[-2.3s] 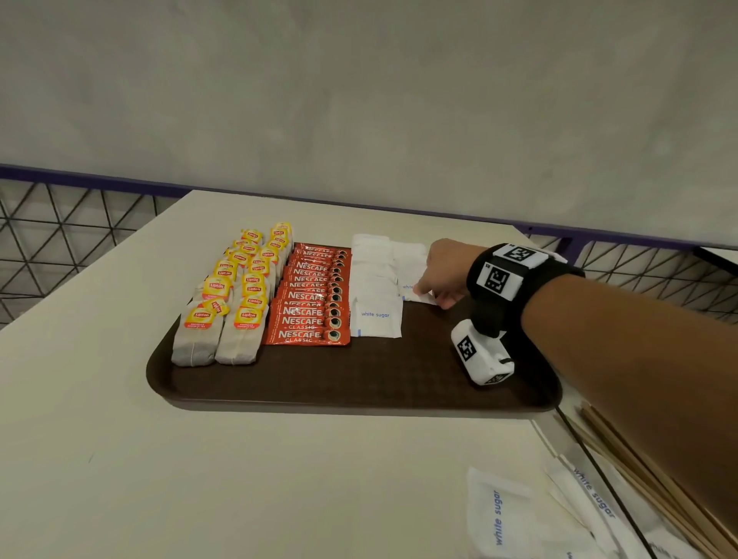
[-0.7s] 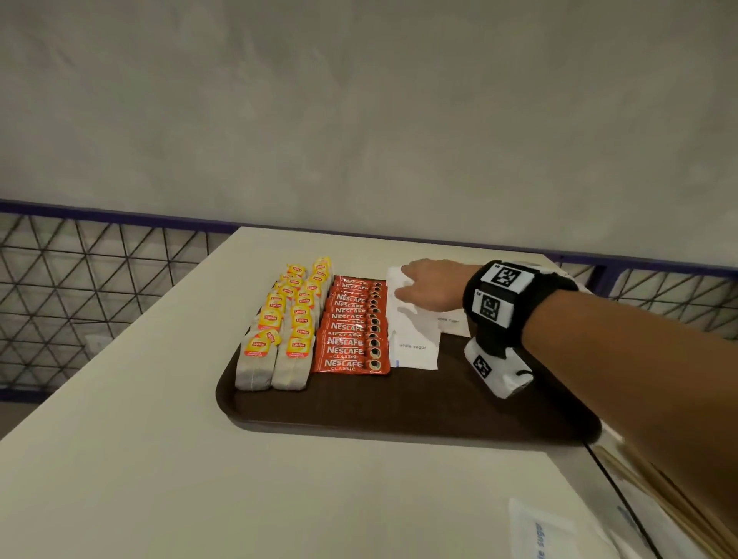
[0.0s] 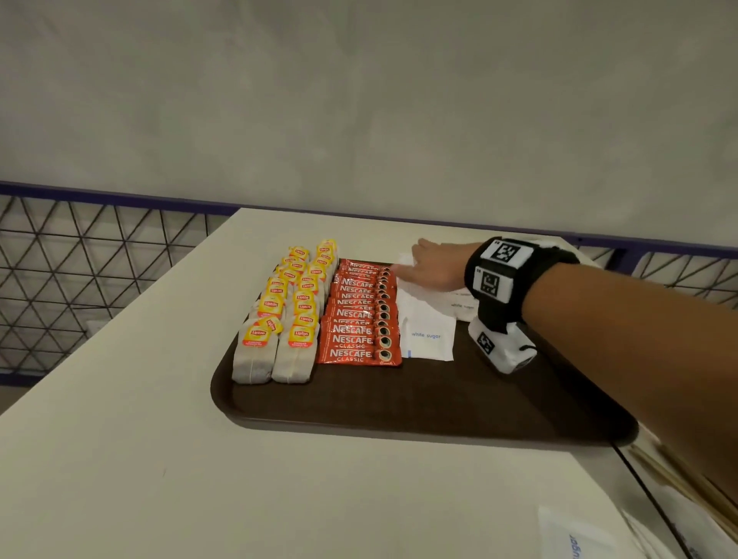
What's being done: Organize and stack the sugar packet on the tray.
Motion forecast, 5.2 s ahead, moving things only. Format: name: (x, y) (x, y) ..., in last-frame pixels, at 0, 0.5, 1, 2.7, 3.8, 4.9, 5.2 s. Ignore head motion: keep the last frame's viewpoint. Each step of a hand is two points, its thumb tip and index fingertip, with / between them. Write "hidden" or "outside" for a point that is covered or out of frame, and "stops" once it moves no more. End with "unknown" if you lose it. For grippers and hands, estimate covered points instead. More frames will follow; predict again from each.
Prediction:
white sugar packet: (574, 538) (574, 538) (555, 538) hidden (459, 305) hidden hidden
white sugar packet: outside outside outside hidden hidden hidden (475, 319)

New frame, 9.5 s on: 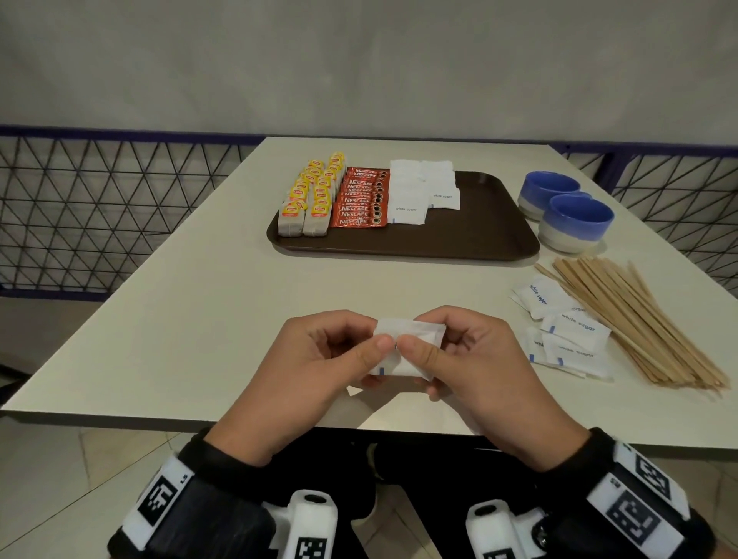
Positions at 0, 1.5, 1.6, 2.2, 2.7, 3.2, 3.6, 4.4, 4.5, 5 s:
small stack of white sugar packets: (407, 346) hidden hidden hidden (446, 205) stops
pair of wooden stirrers: hidden hidden hidden hidden hidden hidden (391, 307) (436, 310) stops

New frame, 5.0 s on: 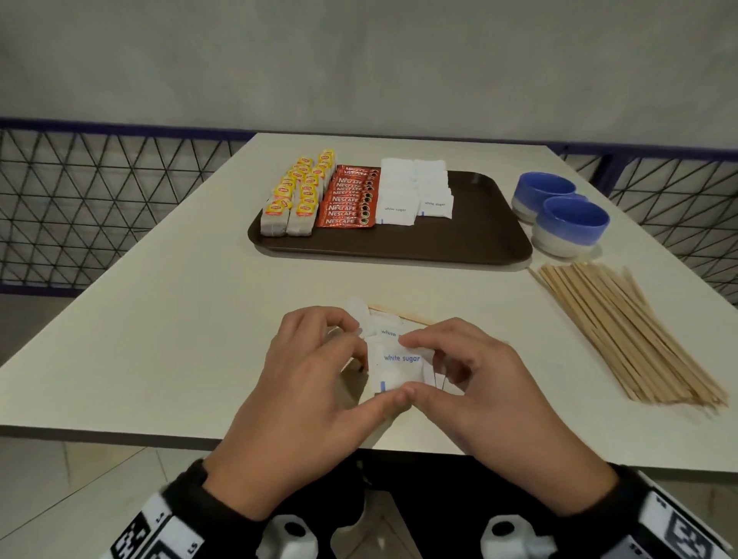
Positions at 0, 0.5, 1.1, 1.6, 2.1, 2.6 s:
pair of white sugar packets: (399, 365) (398, 372) (408, 368) (412, 360) (400, 370) (402, 382)
left hand: (414, 402)/(375, 377) (388, 393)/(375, 383) (398, 395)/(386, 356) (384, 381)/(390, 360) (365, 372)/(380, 360) (378, 368)/(390, 369)
right hand: (402, 389)/(397, 347) (422, 346)/(429, 306) (411, 384)/(408, 365) (431, 362)/(441, 356) (412, 383)/(413, 335) (408, 378)/(412, 379)

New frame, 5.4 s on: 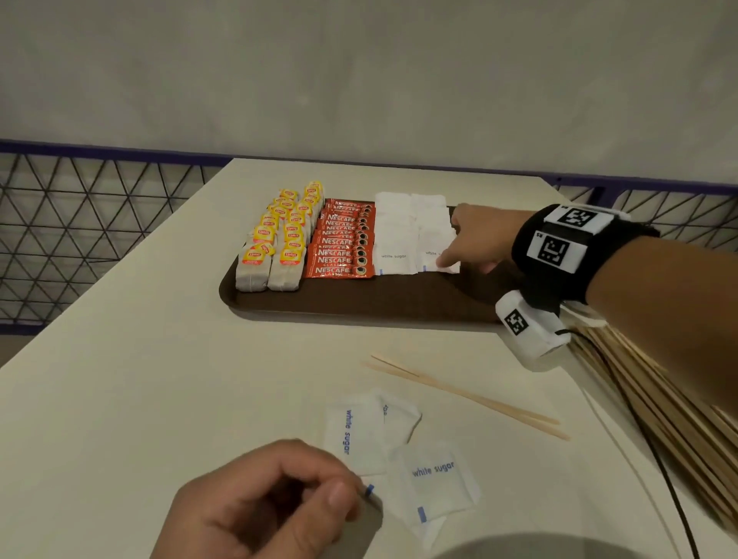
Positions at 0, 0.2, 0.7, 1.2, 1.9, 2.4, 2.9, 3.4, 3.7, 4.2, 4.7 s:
pair of white sugar packets: (435, 481) (435, 481) (446, 517) (442, 545) (510, 545) (426, 530) (406, 527) (422, 536) (441, 270) (394, 270) (392, 275)
left hand: (376, 509)/outside (361, 495)/(338, 477) (396, 536)/(409, 521) outside/(405, 555) (417, 546)/(384, 515) (367, 514)/(376, 496) (377, 531)/(369, 514) (386, 548)/(388, 509) (333, 508)/(354, 504) (328, 525)/(347, 506) (328, 528)/(349, 502)
right hand: (439, 262)/(456, 239) (430, 278)/(440, 273) (440, 542)/(445, 490) (463, 525)/(458, 483) outside/(502, 540) (433, 549)/(441, 548) (405, 519)/(410, 516) (412, 527)/(424, 525) (442, 274)/(446, 275) (398, 269)/(407, 263) (394, 279)/(405, 256)

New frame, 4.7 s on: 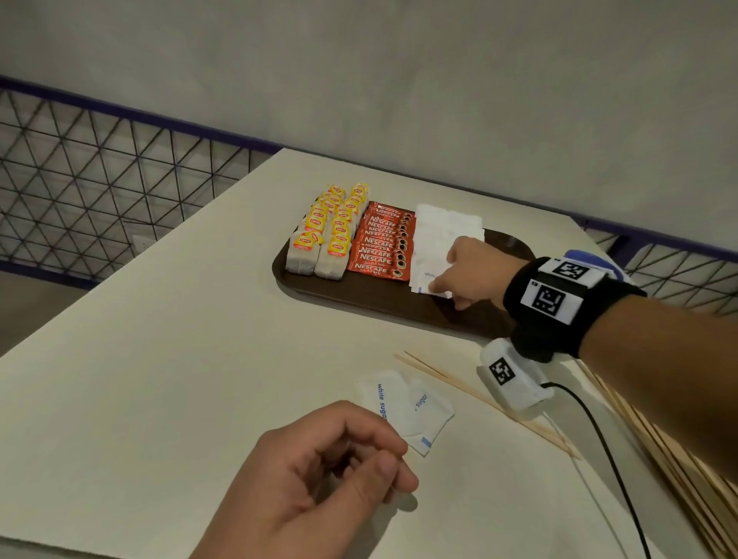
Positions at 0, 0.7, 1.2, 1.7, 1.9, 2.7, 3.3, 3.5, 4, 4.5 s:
pair of white sugar packets: (430, 281) (428, 280) (437, 284) (450, 290) stops
white sugar packet: (386, 399) (386, 399) (386, 399) (390, 447) (407, 460) (495, 528) (479, 532) (483, 500) (394, 454) (392, 425)
white sugar packet: (428, 416) (428, 416) (428, 416) (421, 442) (430, 471) (435, 467) (403, 422) (401, 416) (397, 401) (386, 397)
left hand: (391, 475)/(404, 461) (382, 474)/(402, 485) (357, 459)/(393, 442) (354, 451)/(385, 399) (408, 488)/(429, 445) (450, 511)/(432, 486) (376, 426)/(396, 450) (368, 413)/(388, 429) (378, 420)/(394, 437) (382, 457)/(386, 414)
right hand: (431, 285)/(443, 265) (439, 277)/(441, 267) (420, 284)/(428, 292) (388, 481)/(408, 431) (410, 497)/(420, 443) outside/(498, 518) outside/(482, 551) (514, 528)/(498, 523) (409, 448)/(420, 462) (411, 442)/(425, 396)

